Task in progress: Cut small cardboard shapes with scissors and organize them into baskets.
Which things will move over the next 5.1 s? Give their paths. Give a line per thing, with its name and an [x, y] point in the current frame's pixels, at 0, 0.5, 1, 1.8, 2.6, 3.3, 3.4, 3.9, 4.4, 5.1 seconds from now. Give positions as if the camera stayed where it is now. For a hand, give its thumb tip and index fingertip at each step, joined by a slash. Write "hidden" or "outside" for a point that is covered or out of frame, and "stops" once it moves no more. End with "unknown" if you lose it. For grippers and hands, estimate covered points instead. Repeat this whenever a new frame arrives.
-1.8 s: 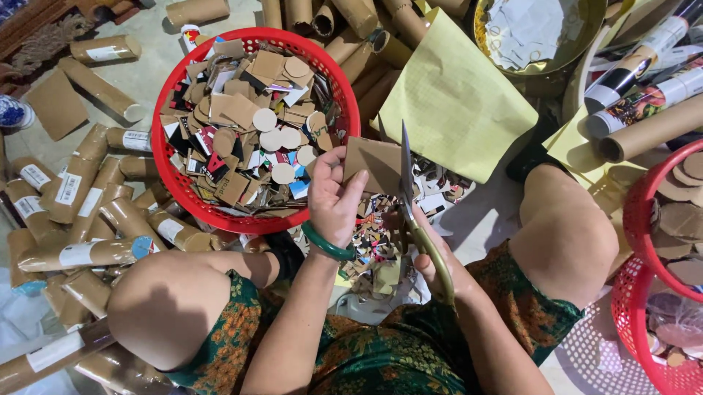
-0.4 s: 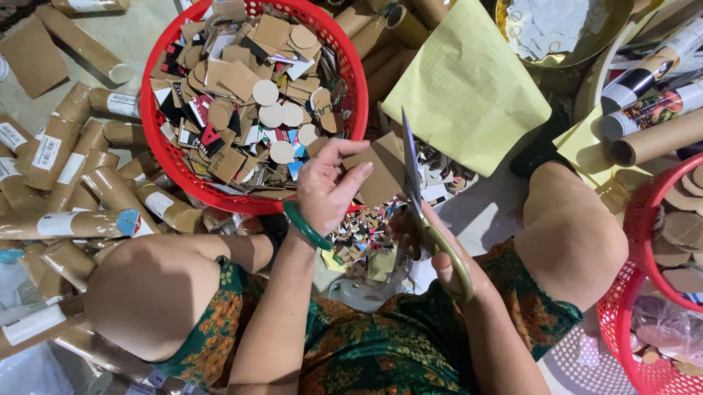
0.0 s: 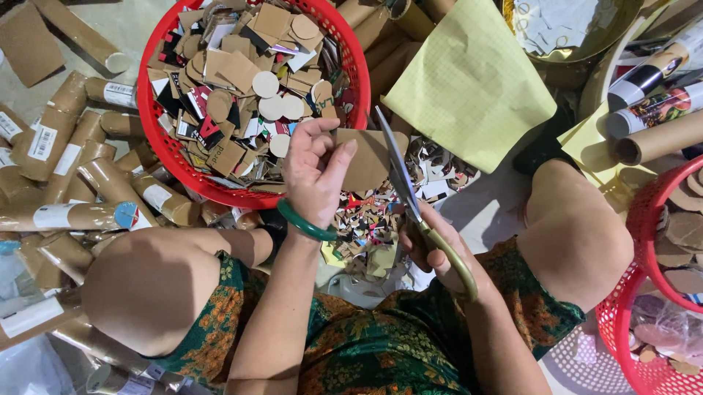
scissors with gold handles: [415, 214] [421, 207] [419, 208] [411, 212] [414, 208] [414, 209] [412, 211] [411, 211] [414, 209] [413, 194]
brown cardboard piece: [365, 160] [379, 153] [378, 162] [365, 167] [371, 155] [369, 162] [367, 163] [363, 167] [372, 174] [306, 131]
left hand: [349, 145]/[335, 124] [378, 161]/[368, 130] [378, 166]/[374, 140] [363, 158]/[355, 135] [379, 161]/[365, 127] [369, 163]/[358, 137] [366, 162]/[360, 142] [364, 160]/[352, 136] [368, 162]/[368, 155] [290, 129]/[279, 118]
right hand: [442, 263]/[396, 205] [453, 257]/[400, 197] [452, 258]/[407, 190] [441, 257]/[391, 203] [441, 256]/[399, 197] [446, 256]/[396, 199] [442, 256]/[397, 197] [442, 255]/[389, 212] [446, 251]/[395, 201] [424, 213]/[404, 198]

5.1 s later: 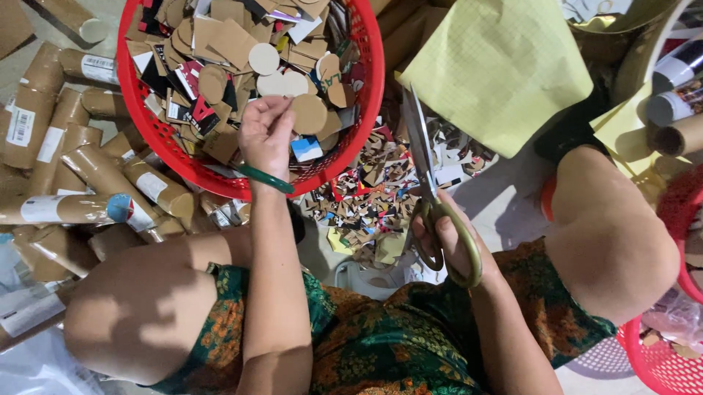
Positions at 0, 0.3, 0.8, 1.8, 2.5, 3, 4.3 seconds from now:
scissors with gold handles: [428, 192] [417, 191] [426, 194] [449, 230] [452, 240] [448, 242] [436, 230]
brown cardboard piece: [308, 114] [303, 128] stops
white cardboard piece: hidden hidden [335, 118] [402, 170] [395, 186] [398, 201] [393, 171]
left hand: [290, 112]/[277, 99] [331, 155]/[335, 137] [336, 120]/[323, 112] [404, 171]/[394, 149] [398, 189]/[400, 166] [398, 197]/[393, 180] [399, 171]/[384, 148]
right hand: [442, 217]/[417, 193] [424, 218]/[402, 198] [436, 236]/[415, 192] [460, 285]/[429, 217] [477, 309]/[433, 221] [476, 309]/[430, 222] [451, 277]/[418, 219]

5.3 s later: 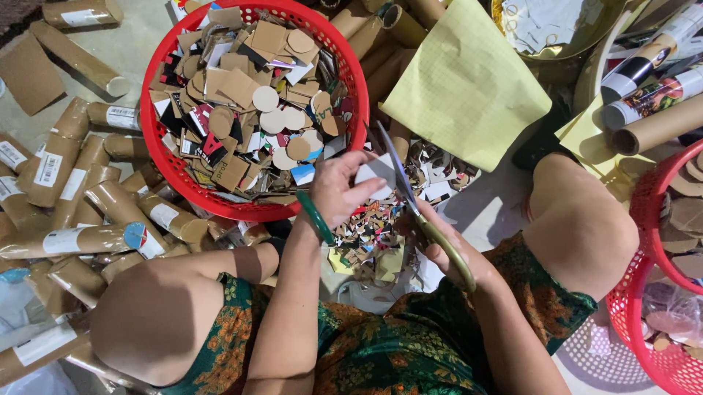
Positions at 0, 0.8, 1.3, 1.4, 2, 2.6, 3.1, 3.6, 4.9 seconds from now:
scissors with gold handles: [415, 211] [419, 204] [426, 188] [421, 190] [415, 201] [423, 203] [449, 208] [446, 218] [413, 163]
white cardboard piece: [377, 177] [360, 163] [311, 129] stops
creased brown cardboard piece: hidden hidden hidden hidden hidden [343, 128] [415, 151] [392, 156] [371, 122]
left hand: [381, 178]/[380, 162] [352, 159]/[353, 145] [326, 161]/[332, 152] [337, 164]/[341, 158] [325, 156]/[329, 146] [349, 138]/[327, 122] [416, 168]/[404, 126] [397, 150]/[390, 141] [362, 115]/[362, 109]
right hand: [435, 254]/[404, 199] [433, 237]/[409, 205] [431, 211]/[413, 193] [428, 214]/[410, 200] [415, 224]/[409, 202] [428, 239]/[415, 199] [460, 257]/[437, 187] [472, 264]/[424, 211] [432, 214]/[395, 158]

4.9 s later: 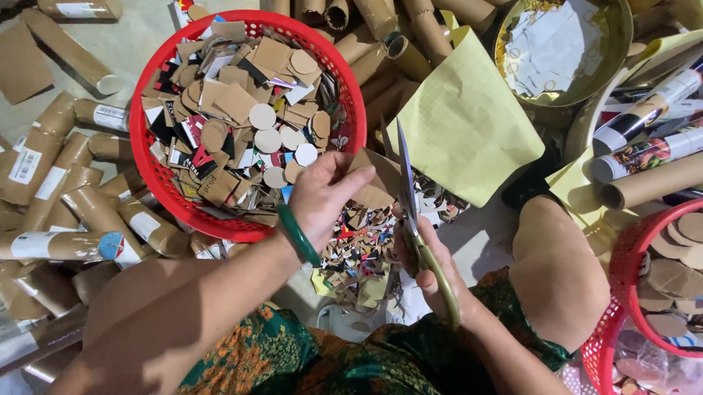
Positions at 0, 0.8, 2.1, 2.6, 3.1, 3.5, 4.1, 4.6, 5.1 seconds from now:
scissors with gold handles: [412, 225] [405, 229] [402, 237] [407, 231] [411, 240] [413, 242] [423, 247] [425, 249] [442, 234]
creased brown cardboard piece: [375, 179] [363, 186] [345, 174] [364, 190] [360, 196] [368, 209] [379, 207] [379, 207] [338, 165]
left hand: [368, 172]/[367, 164] [367, 191]/[377, 180] [347, 171]/[362, 163] [370, 189]/[377, 184] [366, 196]/[374, 192] [374, 210]/[374, 216] [385, 202]/[390, 205] [386, 201]/[397, 202] [330, 156]/[336, 149]
right hand: [430, 284]/[393, 212] [432, 290]/[394, 214] [426, 289]/[387, 238] [429, 285]/[388, 214] [437, 289]/[395, 238] [445, 300]/[398, 229] [450, 303]/[407, 233] [448, 303]/[409, 243] [437, 257]/[427, 240]

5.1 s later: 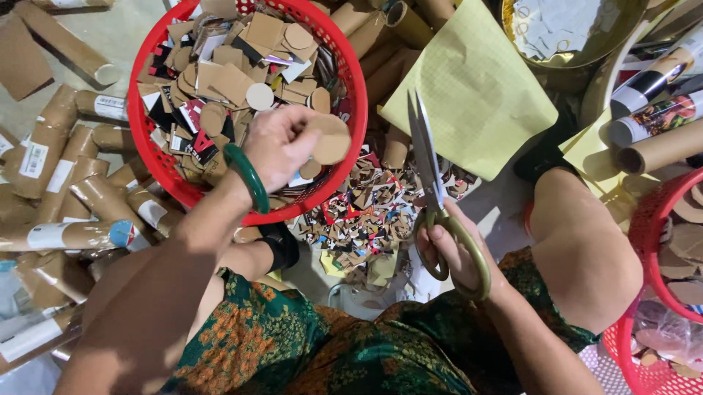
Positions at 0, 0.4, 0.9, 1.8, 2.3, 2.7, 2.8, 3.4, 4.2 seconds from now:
scissors with gold handles: [436, 205] [412, 208] hidden hidden hidden hidden hidden hidden hidden
small red basket of cardboard discs: [681, 247] [681, 247] [681, 247] [681, 247] [663, 255] [607, 319] [608, 317] [551, 334] [621, 311]
left hand: [318, 131]/[324, 123] [335, 153]/[334, 131] [423, 220]/[429, 201] [603, 206]/[609, 209] [610, 215]/[617, 191] [565, 263]/[561, 257] [569, 266]/[569, 260] [528, 303]/[532, 287] [575, 246]/[590, 233]
right hand: [430, 228]/[421, 213] [404, 220]/[413, 224] [413, 220]/[413, 204] [675, 223]/[695, 212] [691, 208]/outside [649, 225]/[681, 219] [645, 232]/[675, 227] [630, 252]/[657, 249] [618, 260]/[643, 259]

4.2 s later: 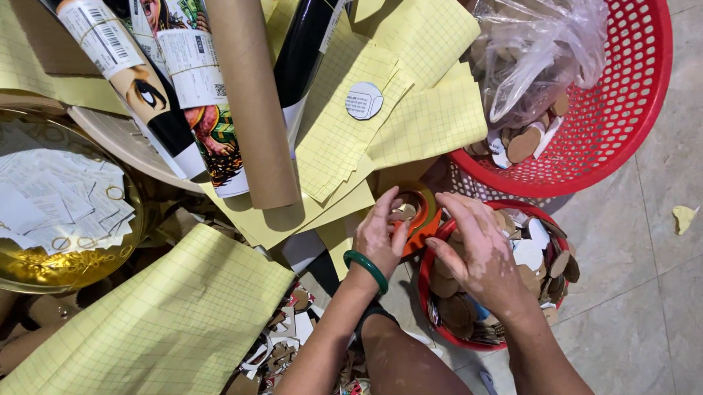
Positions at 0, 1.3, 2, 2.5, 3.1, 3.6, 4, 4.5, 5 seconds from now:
long brown cardboard tube: [250, 93] [250, 93] [250, 93] [250, 93] [327, 91] [323, 100] [318, 103] [325, 89] [360, 78]
rolled cartoon pig poster: [192, 77] [192, 77] [192, 77] [192, 77] [269, 57] [238, 62] [181, 99] [246, 68] [272, 83]
stack of yellow grid paper sheets: [362, 121] [346, 92] [301, 45] [384, 135] [422, 132] [422, 132] [422, 132] [422, 132] [359, 226]
rolled red and black cartoon poster: outside outside outside outside outside outside outside outside [282, 40]
left hand: [404, 222]/[394, 186] [254, 151]/[258, 118] [224, 103]/[225, 72] [325, 189]/[338, 146] [331, 167]/[271, 115] [337, 161]/[274, 116] [279, 177]/[205, 158] [320, 158]/[255, 133] [367, 166]/[314, 142]
right hand: [430, 242]/[443, 195] [426, 240]/[440, 194] [424, 236]/[436, 192] [423, 244]/[434, 197] [349, 141]/[387, 86] [359, 131]/[366, 99] [369, 124]/[390, 83] [377, 109]/[385, 74] [405, 97]/[414, 57]

